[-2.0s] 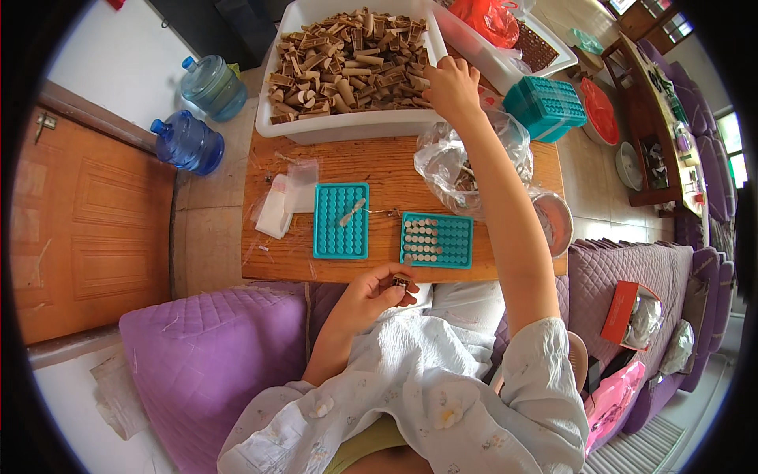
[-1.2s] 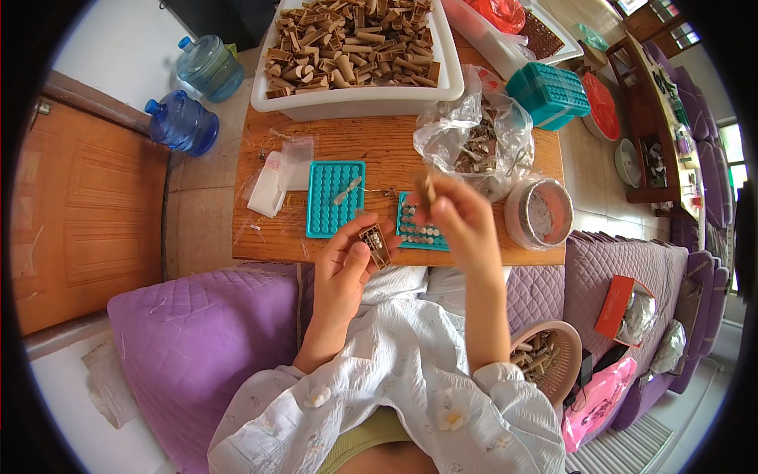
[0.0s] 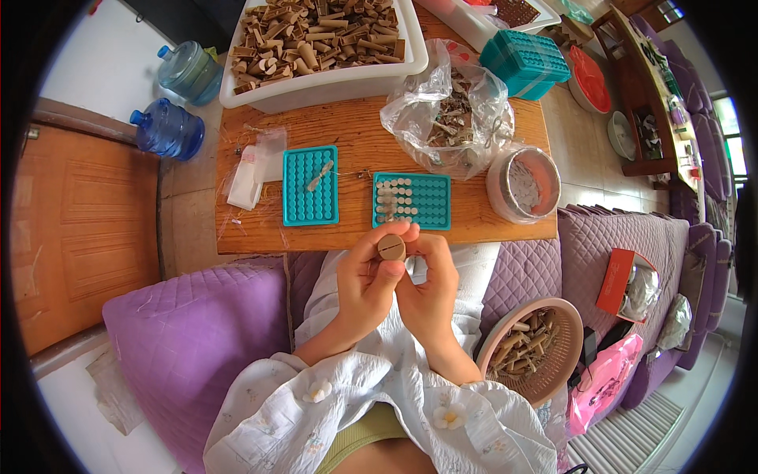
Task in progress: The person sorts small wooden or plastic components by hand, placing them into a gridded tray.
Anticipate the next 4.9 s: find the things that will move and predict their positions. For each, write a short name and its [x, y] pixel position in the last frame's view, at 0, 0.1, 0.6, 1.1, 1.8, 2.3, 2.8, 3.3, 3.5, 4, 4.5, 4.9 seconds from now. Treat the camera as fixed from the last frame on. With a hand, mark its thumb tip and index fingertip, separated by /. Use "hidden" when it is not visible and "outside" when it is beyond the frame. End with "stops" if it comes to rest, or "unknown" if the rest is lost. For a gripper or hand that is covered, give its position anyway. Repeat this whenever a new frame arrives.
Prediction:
brown half-cylinder shell with metal parts: [391, 243] [391, 246] [376, 236] [373, 228] [389, 237] [394, 252] [403, 263] [406, 263] [409, 268] [412, 287] [408, 281] [412, 272]
brown half-cylinder cover: [392, 251] [391, 253] [378, 240] [374, 227] [391, 237] [395, 252] [404, 263] [407, 263] [410, 268] [413, 287] [409, 281] [414, 272]
small translucent plastic tab: hidden hidden hidden hidden [524, 170] [413, 234] [414, 249] [419, 254] [421, 256] [425, 279] hidden hidden
flat metal key-like strip: [387, 206] [389, 220] [398, 206] [400, 237] [403, 275] hidden hidden hidden hidden hidden hidden hidden
left hand: [401, 266]/[402, 228] [398, 267]/[403, 234] [371, 238]/[390, 215] [361, 228]/[378, 207] [365, 222]/[396, 212] [368, 234]/[409, 232] [381, 244]/[414, 239] [390, 248]/[420, 242] [389, 252]/[423, 242] [393, 274]/[430, 259] [398, 270]/[426, 253] [415, 278]/[425, 257]
right hand: [392, 262]/[408, 241] [388, 266]/[393, 255] [432, 237]/[431, 224] [511, 170]/[519, 169] [531, 182]/[525, 173] [430, 233]/[436, 217] [430, 266]/[431, 250] [432, 266]/[433, 252] [434, 271]/[440, 260] [429, 302]/[443, 295] [433, 286]/[437, 280] [437, 278]/[442, 268]

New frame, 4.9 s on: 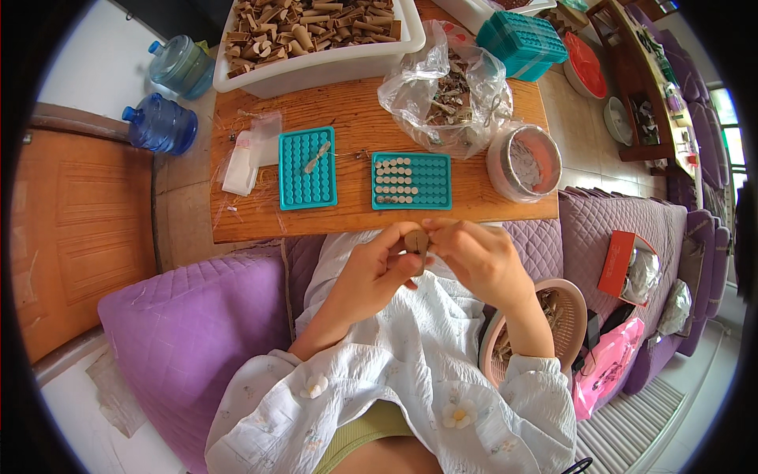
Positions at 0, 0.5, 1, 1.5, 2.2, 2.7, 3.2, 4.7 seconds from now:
brown half-cylinder shell with metal parts: [416, 249] [432, 265] [430, 293] [469, 260] [457, 267] [557, 303] hidden hidden
brown half-cylinder cover: [418, 249] [434, 266] [433, 293] [473, 262] [458, 267] [557, 303] hidden hidden
flat metal key-like strip: hidden hidden hidden [455, 212] [430, 230] hidden hidden hidden
left hand: [420, 254]/[428, 234] [447, 284]/[426, 251] [448, 290]/[405, 290] [458, 278]/[462, 278] [475, 290]/[477, 244] [380, 168]/[380, 155] [361, 158]/[365, 149] [361, 202]/[345, 179]
right hand: [442, 255]/[448, 243] [436, 267]/[435, 240] [433, 287]/[426, 267] [496, 274]/[460, 239] [455, 273]/[436, 264] [573, 307]/[563, 287] [511, 109]/[508, 99] [369, 207]/[367, 202]

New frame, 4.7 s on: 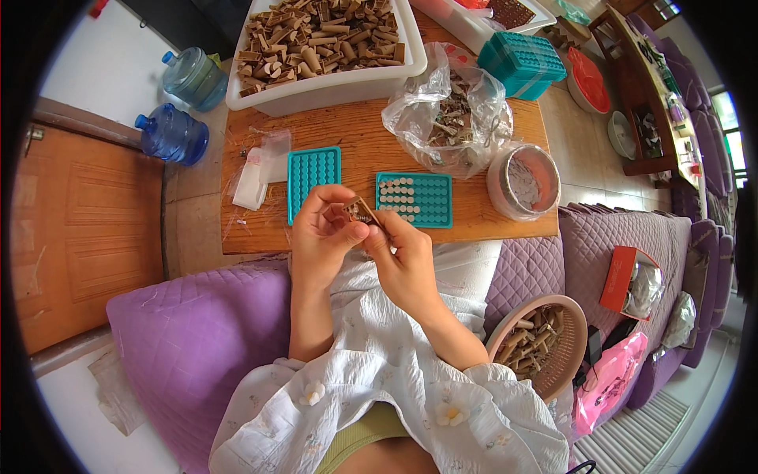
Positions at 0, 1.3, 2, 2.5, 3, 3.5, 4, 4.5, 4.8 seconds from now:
brown half-cylinder shell with metal parts: [362, 214] [386, 237] [363, 229] [368, 225] [360, 235] [368, 246] [377, 246] [372, 246] [371, 243]
flat metal key-like strip: hidden [384, 291] [382, 258] [384, 238] [386, 223] [387, 231] [388, 239] [395, 232] [395, 235]
silver button cell: hidden hidden hidden hidden [417, 192] [403, 218] [389, 234] hidden hidden
left hand: [362, 221]/[347, 198] [380, 237]/[398, 226] [358, 234]/[368, 211] [363, 227]/[364, 196] [356, 232]/[361, 203] [364, 246]/[376, 218] [374, 251]/[378, 220] [373, 237]/[384, 222] [364, 231]/[380, 219]
right hand: [370, 225]/[368, 220] [392, 245]/[369, 238] [391, 247]/[394, 220] [400, 237]/[399, 204] [423, 204]/[425, 191] [411, 233]/[414, 225] [396, 253]/[406, 239] [427, 201]/[427, 185] [416, 182]/[412, 169]

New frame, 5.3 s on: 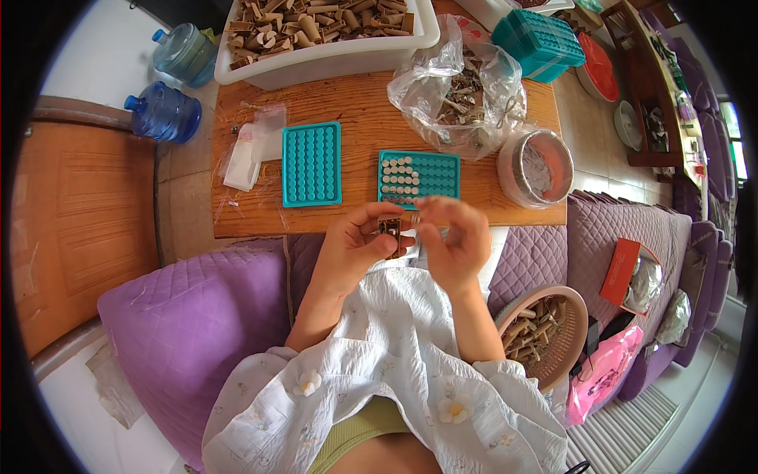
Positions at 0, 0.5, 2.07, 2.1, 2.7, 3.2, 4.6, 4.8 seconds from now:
brown half-cylinder shell with metal parts: [390, 236] [390, 233] [385, 241] [386, 239] [367, 230] [357, 207] [403, 226] [398, 225]
brown half-cylinder cover: hidden hidden hidden hidden hidden outside [408, 231] [398, 231]
left hand: [391, 241]/[399, 209] [396, 224]/[404, 209] [391, 246]/[394, 227] [392, 247]/[396, 229] [370, 233]/[378, 208] [343, 199]/[356, 180] [417, 247]/[408, 205] [405, 241]/[410, 213]
right hand: [422, 211]/[438, 203] [421, 216]/[426, 210] [401, 244]/[403, 233] [402, 243]/[404, 231] [387, 21]/[386, 14] outside [405, 242]/[416, 224] [394, 247]/[396, 235]

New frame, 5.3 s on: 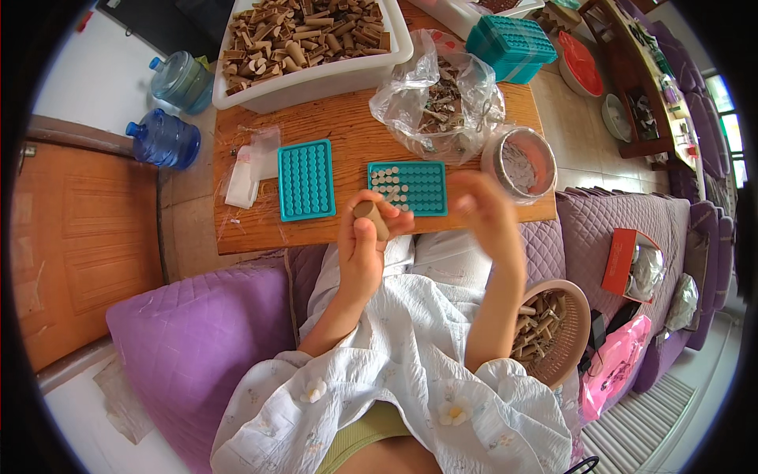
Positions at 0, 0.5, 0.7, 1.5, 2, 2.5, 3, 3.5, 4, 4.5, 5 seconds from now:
brown half-cylinder shell with metal parts: [370, 219] [377, 220] [387, 223] [390, 222] [407, 235] [411, 240] [407, 239] [414, 248] [405, 248] [401, 245] [403, 252]
brown half-cylinder cover: [371, 222] [378, 223] [388, 223] [391, 222] [408, 235] [412, 240] [408, 239] [415, 248] [406, 248] [403, 245] [405, 252]
flat metal key-like strip: [395, 199] [398, 206] [403, 211] [425, 231] hidden hidden hidden hidden hidden hidden hidden
small translucent plastic tab: hidden hidden [522, 154] [541, 146] [414, 218] [420, 225] [419, 230] [418, 236] [417, 241] hidden hidden
left hand: [361, 221]/[379, 196] [355, 216]/[389, 197] [368, 218]/[390, 199] [368, 212]/[395, 201] [386, 222]/[412, 206] [392, 225]/[416, 211] [400, 225]/[414, 210] [407, 238]/[423, 219] [397, 240]/[415, 220] [393, 235]/[411, 220] [398, 241]/[413, 226]
right hand: [458, 198]/[458, 185] [526, 166]/[521, 159] [532, 160]/[520, 151] [545, 143]/[540, 141] [429, 214]/[429, 213] [432, 219]/[434, 220] [421, 224]/[424, 223] [437, 236]/[440, 237] [427, 240]/[430, 239] [421, 234]/[424, 238] [422, 231]/[425, 234]

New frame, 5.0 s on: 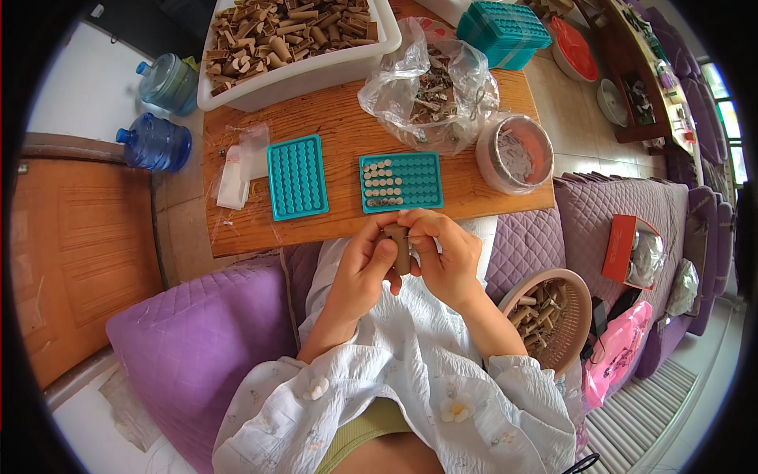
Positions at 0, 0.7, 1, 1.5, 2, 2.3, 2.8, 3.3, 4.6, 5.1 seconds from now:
brown half-cylinder shell with metal parts: [397, 249] [391, 233] [413, 249] [496, 261] [550, 307] hidden hidden hidden hidden hidden
brown half-cylinder cover: [399, 249] [394, 233] [415, 249] [496, 261] [550, 307] hidden hidden hidden hidden hidden
flat metal key-like strip: hidden [343, 213] [398, 216] hidden hidden hidden hidden hidden hidden hidden
brown half-cylinder shell: hidden hidden hidden hidden hidden hidden hidden hidden [369, 196] [362, 227]
small metal component: hidden hidden hidden hidden hidden hidden hidden hidden [400, 164] [400, 207]
left hand: [391, 238]/[407, 220] [404, 258]/[390, 228] [416, 274]/[420, 277] outside outside outside outside [361, 237]/[365, 222] [398, 188]/[386, 164] [360, 217]/[370, 204]
right hand: [416, 226]/[419, 229] [429, 208]/[417, 215] [445, 229]/[391, 245] [530, 260]/[494, 250] [557, 308]/[551, 286] [513, 180]/[506, 175] [315, 37]/[322, 35] [323, 30]/[326, 29] [427, 158]/[415, 155] [410, 213]/[410, 210]

